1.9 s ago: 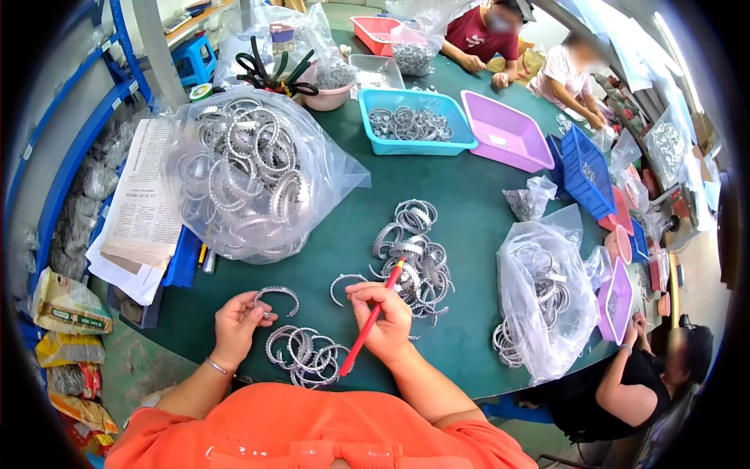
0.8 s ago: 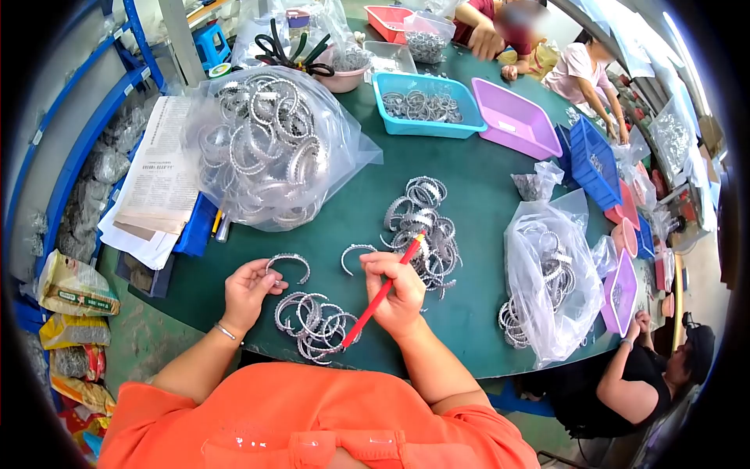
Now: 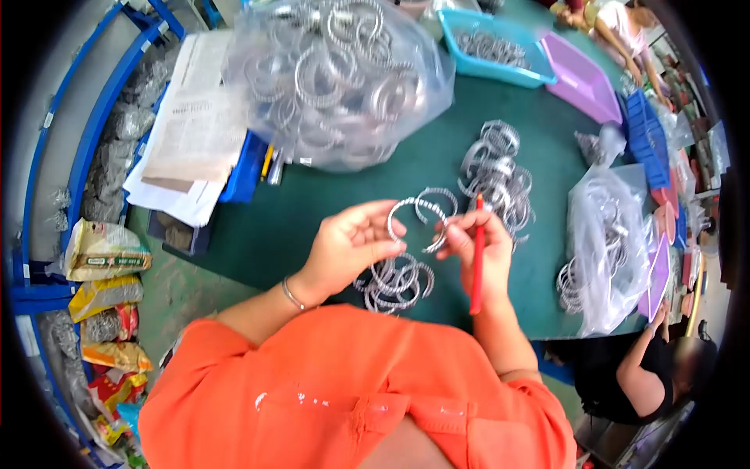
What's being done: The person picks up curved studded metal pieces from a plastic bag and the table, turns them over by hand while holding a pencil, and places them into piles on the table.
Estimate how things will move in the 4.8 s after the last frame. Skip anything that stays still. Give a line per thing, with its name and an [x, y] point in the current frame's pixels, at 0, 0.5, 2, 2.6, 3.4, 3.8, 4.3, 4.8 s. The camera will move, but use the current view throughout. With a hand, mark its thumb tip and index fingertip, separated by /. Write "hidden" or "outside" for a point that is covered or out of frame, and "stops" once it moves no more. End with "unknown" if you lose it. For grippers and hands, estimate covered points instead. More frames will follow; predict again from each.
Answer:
red pencil: [478, 254] [477, 269] [471, 273] hidden hidden hidden hidden hidden
studded silver open bangle: [417, 224] [421, 237] [416, 243] [391, 204] hidden hidden [388, 205] [389, 204]
left hand: [395, 245]/[395, 204] [391, 236]/[401, 219] [385, 229]/[398, 229] [368, 205]/[374, 204] unknown
right hand: [451, 229]/[458, 226] [455, 243]/[466, 238] [449, 249]/[460, 244] unknown

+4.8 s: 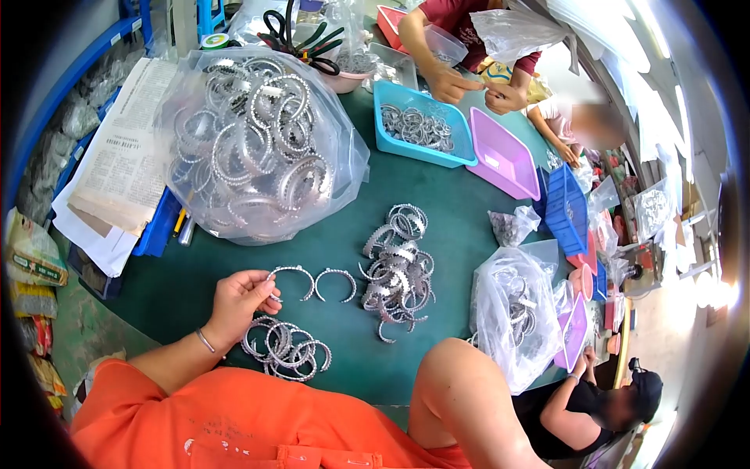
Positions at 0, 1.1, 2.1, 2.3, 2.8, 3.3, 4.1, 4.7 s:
red pencil: hidden [482, 169] [457, 267] [460, 266] [469, 238] [469, 218] [466, 132] [493, 119]
small silver ring: hidden [486, 139] [423, 235] [423, 234] [431, 209] [437, 185] hidden hidden

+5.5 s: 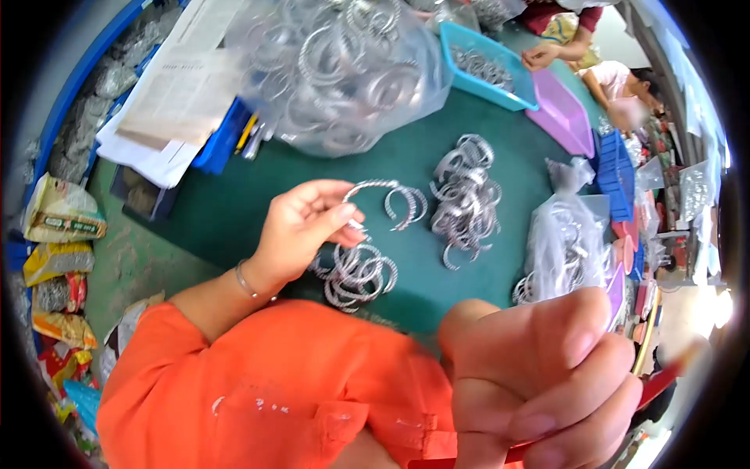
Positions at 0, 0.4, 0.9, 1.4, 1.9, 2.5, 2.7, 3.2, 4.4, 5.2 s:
red pencil: [609, 413] [433, 296] [429, 295] [440, 281] [442, 285] [439, 283] [437, 281] [455, 277] [423, 240] [471, 251]
studded silver open bangle: [379, 204] [360, 252] [380, 256] [391, 246] [392, 249] [393, 251] [400, 255] [424, 225] hidden hidden
studded silver open bangle: [405, 204] [405, 204] [405, 204] [405, 204] [405, 204] [405, 204] [405, 204] [405, 204] [405, 204] [415, 220]
left hand: [345, 206]/[351, 190] [324, 249]/[334, 231] [342, 244]/[357, 239] [351, 244]/[362, 220] [352, 247]/[363, 225] [356, 258]/[371, 235] [364, 265]/[381, 241] [382, 267]/[390, 247] outside/[368, 446] [384, 288]/[415, 250]
right hand: outside/[553, 447] [417, 254]/[438, 262] [406, 271]/[429, 272] [414, 264]/[441, 260] [415, 267]/[443, 263] [415, 264]/[442, 261] [415, 262]/[442, 254] [438, 250]/[462, 249] [417, 226]/[429, 223] [443, 234]/[462, 230]

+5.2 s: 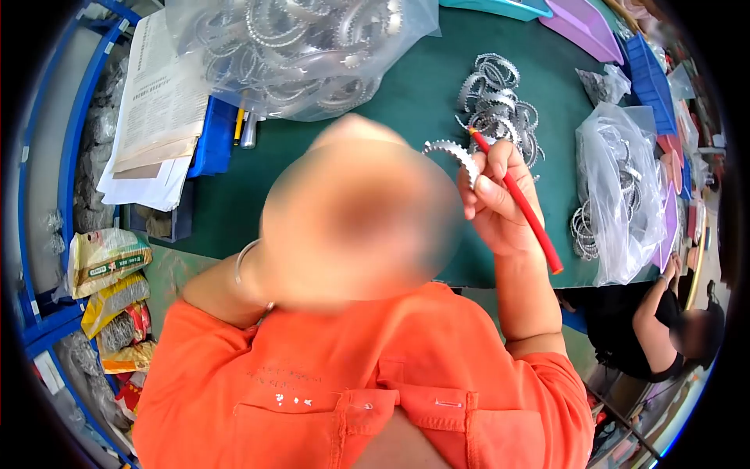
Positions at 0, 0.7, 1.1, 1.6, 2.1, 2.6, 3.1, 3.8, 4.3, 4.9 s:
red pencil: [517, 197] [489, 220] [493, 220] [483, 221] [504, 214] [504, 222] [493, 226] [498, 249] [492, 232] [477, 238]
studded silver open bangle: [446, 163] [416, 197] [423, 187] [422, 188] [433, 174] [431, 182] [433, 183] [427, 207] [445, 198] [445, 196]
left hand: [407, 277]/[434, 225] [391, 191]/[406, 175] [394, 199]/[397, 164] [389, 203]/[398, 163] [398, 187]/[402, 146] [387, 191]/[402, 169] [389, 191]/[402, 165] [391, 207]/[393, 172] [393, 211]/[390, 189] [415, 222]/[425, 181]
right hand: [479, 181]/[501, 171] [454, 185]/[476, 185] [462, 183]/[484, 187] [456, 183]/[478, 189] [466, 180]/[490, 182] [474, 183]/[489, 188] [473, 187]/[489, 192] [452, 241]/[492, 230] [462, 210]/[486, 172] [444, 222]/[466, 196]

